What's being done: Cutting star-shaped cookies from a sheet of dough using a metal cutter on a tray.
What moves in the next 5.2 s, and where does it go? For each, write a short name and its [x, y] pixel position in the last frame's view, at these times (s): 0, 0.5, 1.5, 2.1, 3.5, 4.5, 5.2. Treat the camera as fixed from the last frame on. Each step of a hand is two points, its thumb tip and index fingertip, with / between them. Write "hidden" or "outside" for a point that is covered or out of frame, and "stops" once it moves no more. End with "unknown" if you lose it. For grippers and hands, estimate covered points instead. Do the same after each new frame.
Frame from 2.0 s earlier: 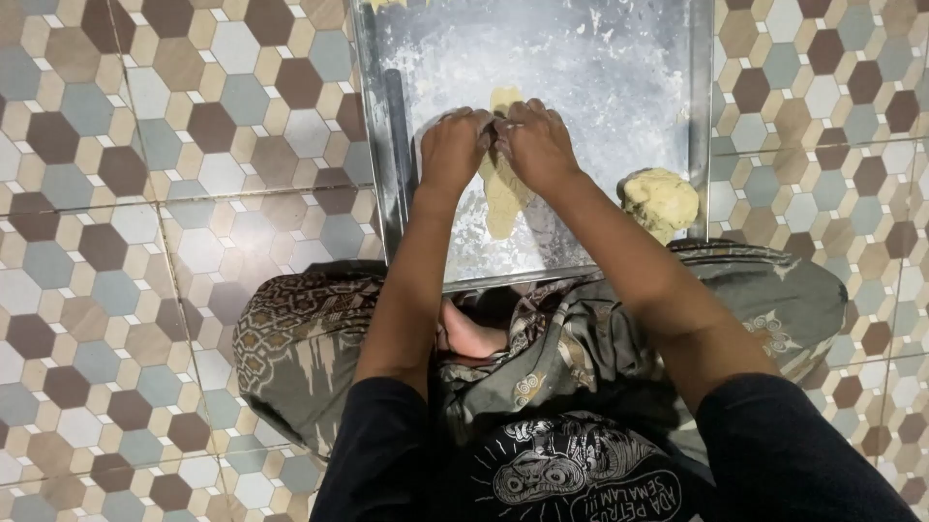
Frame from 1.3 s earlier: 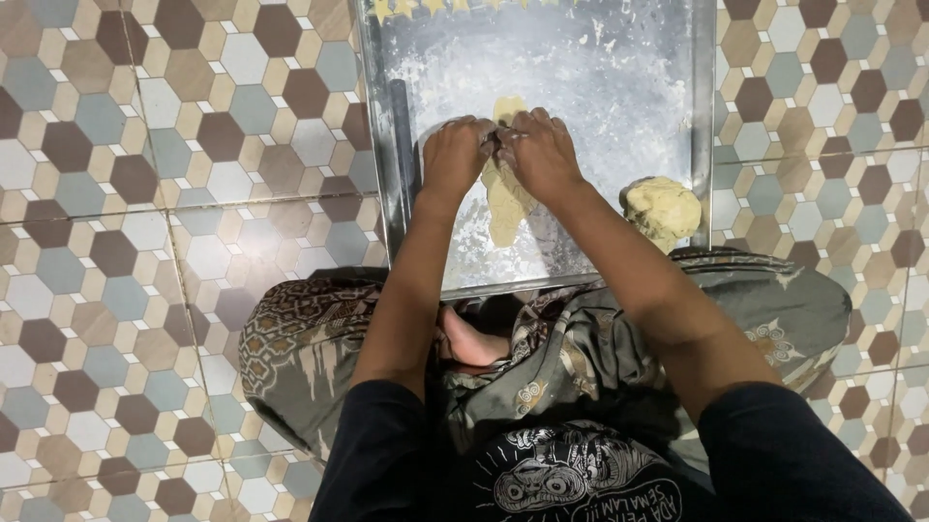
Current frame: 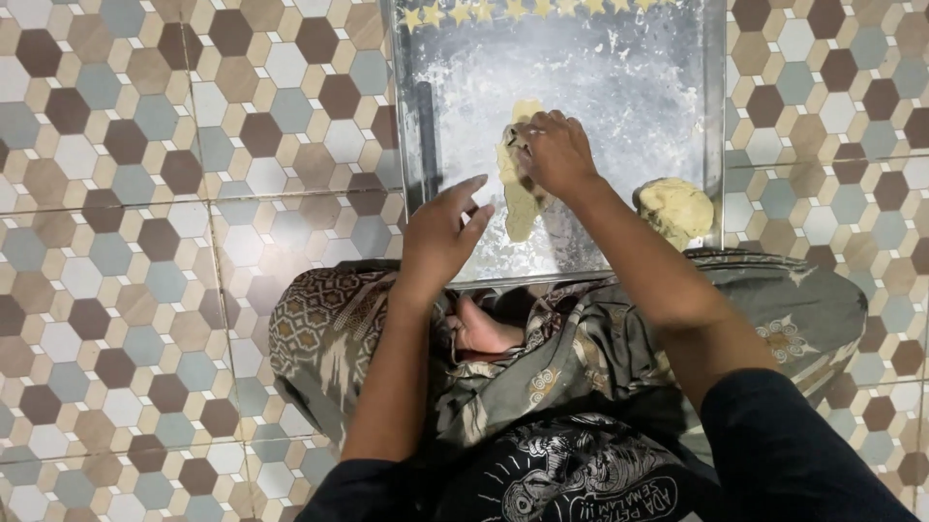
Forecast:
metal star cookie cutter: [517, 139] [513, 135] [605, 155] [575, 118] [543, 141] [523, 143] [517, 144]
left hand: [488, 207]/[480, 179] [474, 171]/[469, 149] [480, 168]/[477, 155] [475, 206]/[470, 183] [478, 186]/[474, 171] [484, 186]/[482, 172] [496, 167]/[498, 159]
right hand: [523, 152]/[520, 131] [516, 152]/[518, 129] [610, 161]/[609, 157] [605, 139]/[600, 132] [554, 159]/[556, 133] [530, 157]/[535, 132] [544, 159]/[538, 157]

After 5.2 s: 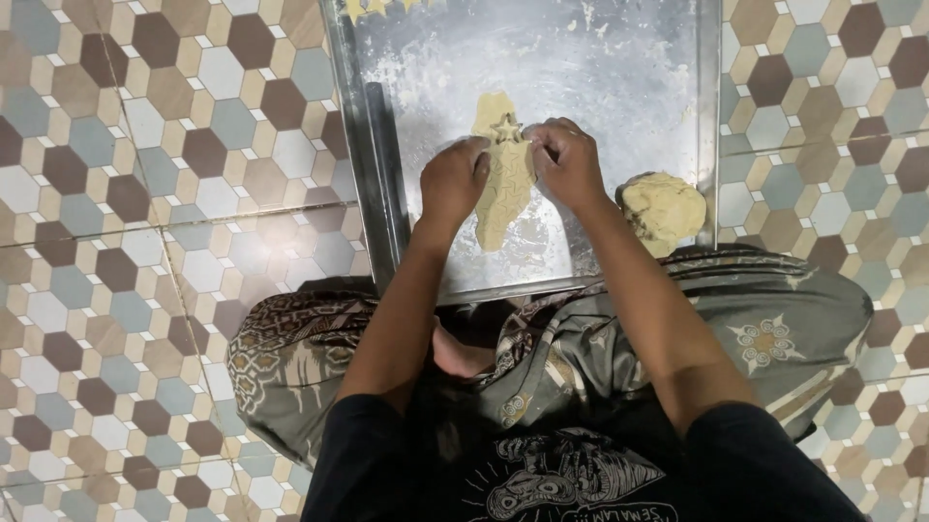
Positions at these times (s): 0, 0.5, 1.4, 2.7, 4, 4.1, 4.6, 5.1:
right hand: [537, 145]/[529, 143] [519, 154]/[523, 141] [519, 151]/[525, 143] [526, 146]/[526, 130] [523, 141]/[523, 130] [523, 140]/[523, 129] [529, 134]/[524, 129] [538, 127]/[530, 126]

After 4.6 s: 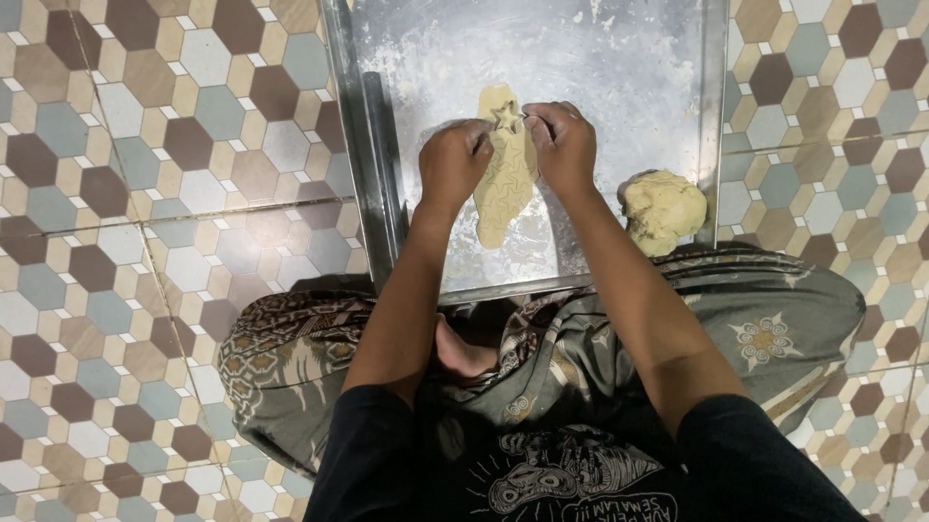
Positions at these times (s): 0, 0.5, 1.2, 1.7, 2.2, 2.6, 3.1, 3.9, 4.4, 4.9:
metal star cookie cutter: [505, 117] [502, 117] [500, 120] [505, 119] [505, 116] [509, 115] [513, 106] [513, 98] stops
left hand: [485, 142]/[491, 129] [474, 134]/[479, 120] [494, 139]/[488, 107] [492, 132]/[496, 113] [496, 130]/[498, 111] [496, 121]/[498, 112] [496, 114]/[500, 106] [501, 107]/[509, 89] stops
right hand: [530, 119]/[524, 113] [538, 111]/[530, 110] [515, 144]/[506, 105] [516, 139]/[509, 105] [518, 133]/[510, 104] [521, 132]/[506, 104] [529, 127]/[514, 89] [523, 118]/[512, 92] stops

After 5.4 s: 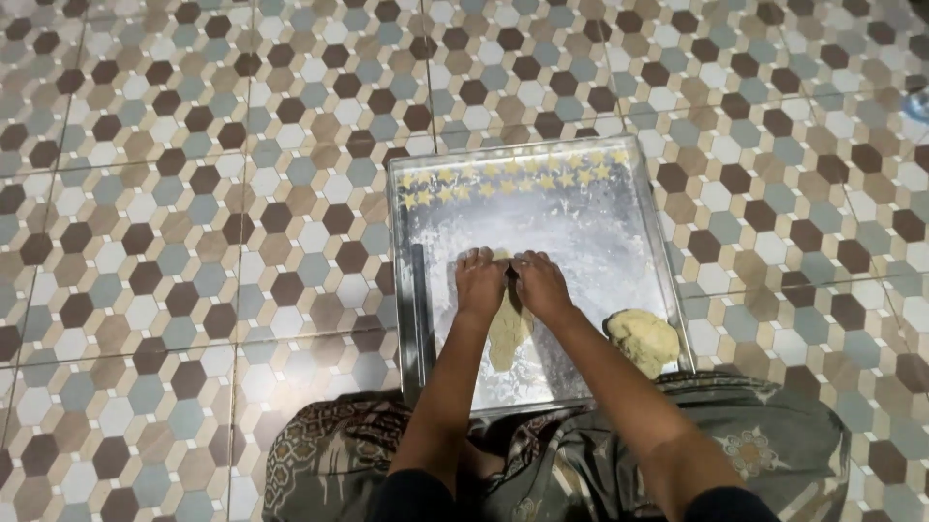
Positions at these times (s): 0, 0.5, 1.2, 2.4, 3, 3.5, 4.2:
metal star cookie cutter: [509, 270] [508, 259] [522, 258] [499, 254] [563, 239] [566, 248] [566, 248]
left hand: [505, 277]/[506, 267] [501, 271]/[506, 255] [471, 313]/[461, 276] [454, 290]/[442, 259] [454, 287]/[443, 260] [457, 290]/[448, 263] [464, 270]/[456, 245]
right hand: [519, 282]/[511, 266] [518, 269]/[509, 255] [519, 269]/[515, 263] [508, 262]/[505, 247] [574, 247]/[575, 226] [531, 241]/[519, 232] [509, 243]/[507, 239]

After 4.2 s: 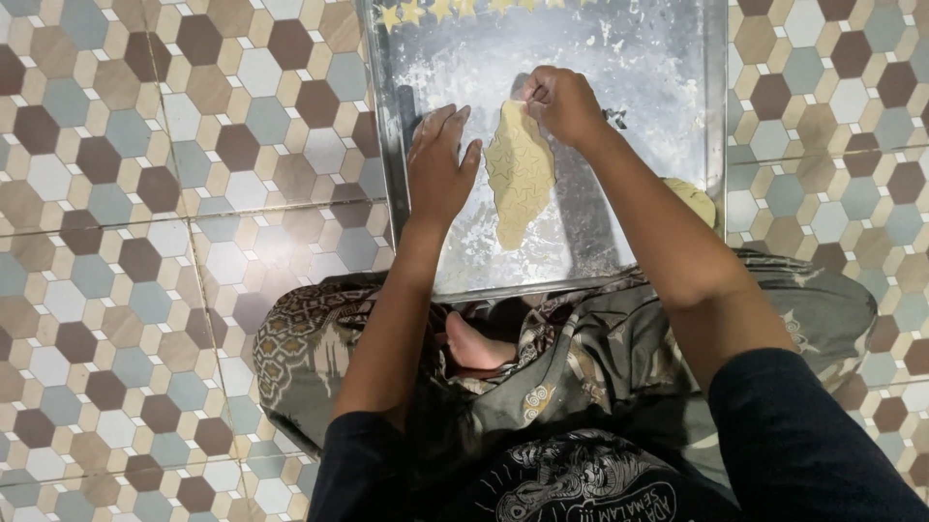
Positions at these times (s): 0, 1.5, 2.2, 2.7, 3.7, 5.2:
star-shaped dough cookie: hidden hidden hidden hidden [538, 119] [598, 60]
left hand: [476, 146]/[465, 112] [500, 117]/[502, 116] [503, 120]/[503, 126] [503, 120]/[505, 124] [508, 127]/[510, 113] [500, 125]/[503, 107]
right hand: [530, 109]/[528, 103] [543, 128]/[538, 130] [514, 145]/[518, 130] [513, 143]/[518, 136] [544, 114]/[545, 118] [571, 116]/[595, 72]

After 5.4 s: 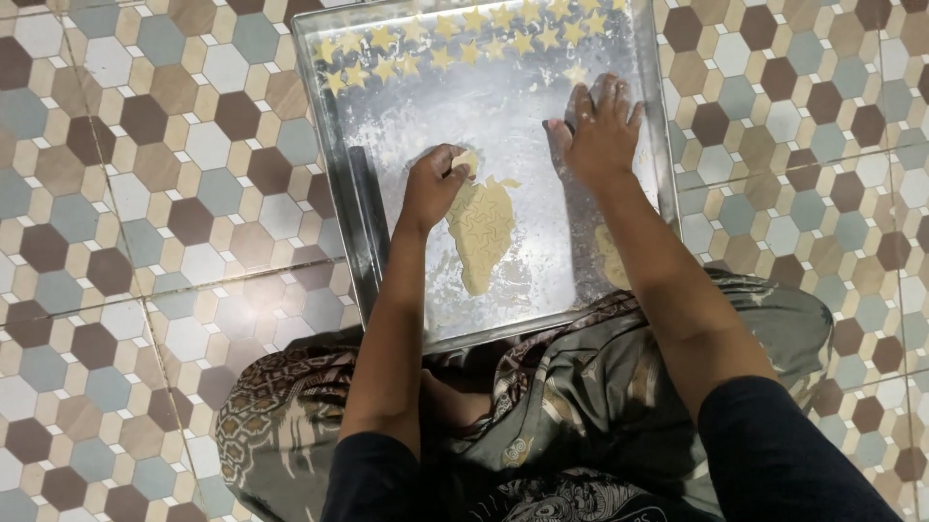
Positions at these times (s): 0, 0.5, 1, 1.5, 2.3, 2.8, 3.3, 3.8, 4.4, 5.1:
star-shaped dough cookie: [576, 74] [590, 67] [605, 53] [609, 43] [614, 29] [613, 26] [610, 39] [610, 39] [610, 39] hidden
small dough scrap: [466, 161] [464, 162] [466, 161] [467, 162] [464, 163] [464, 163] [464, 170] [464, 161] [471, 155] [522, 164]
left hand: [464, 172]/[466, 155] [465, 172]/[468, 158] [465, 170]/[466, 153] [466, 171]/[467, 156] [465, 172]/[466, 157] [465, 173]/[467, 158] [459, 172]/[463, 165] [444, 201]/[452, 180] [446, 201]/[451, 200] [441, 198]/[447, 197]
right hand: [553, 120]/[586, 85] [554, 108]/[588, 75] [573, 96]/[606, 70] [578, 79]/[613, 58] [590, 63]/[630, 41] [593, 64]/[631, 24] [486, 186]/[479, 167] [465, 173]/[481, 182] [471, 158]/[481, 174] [524, 174]/[540, 169]

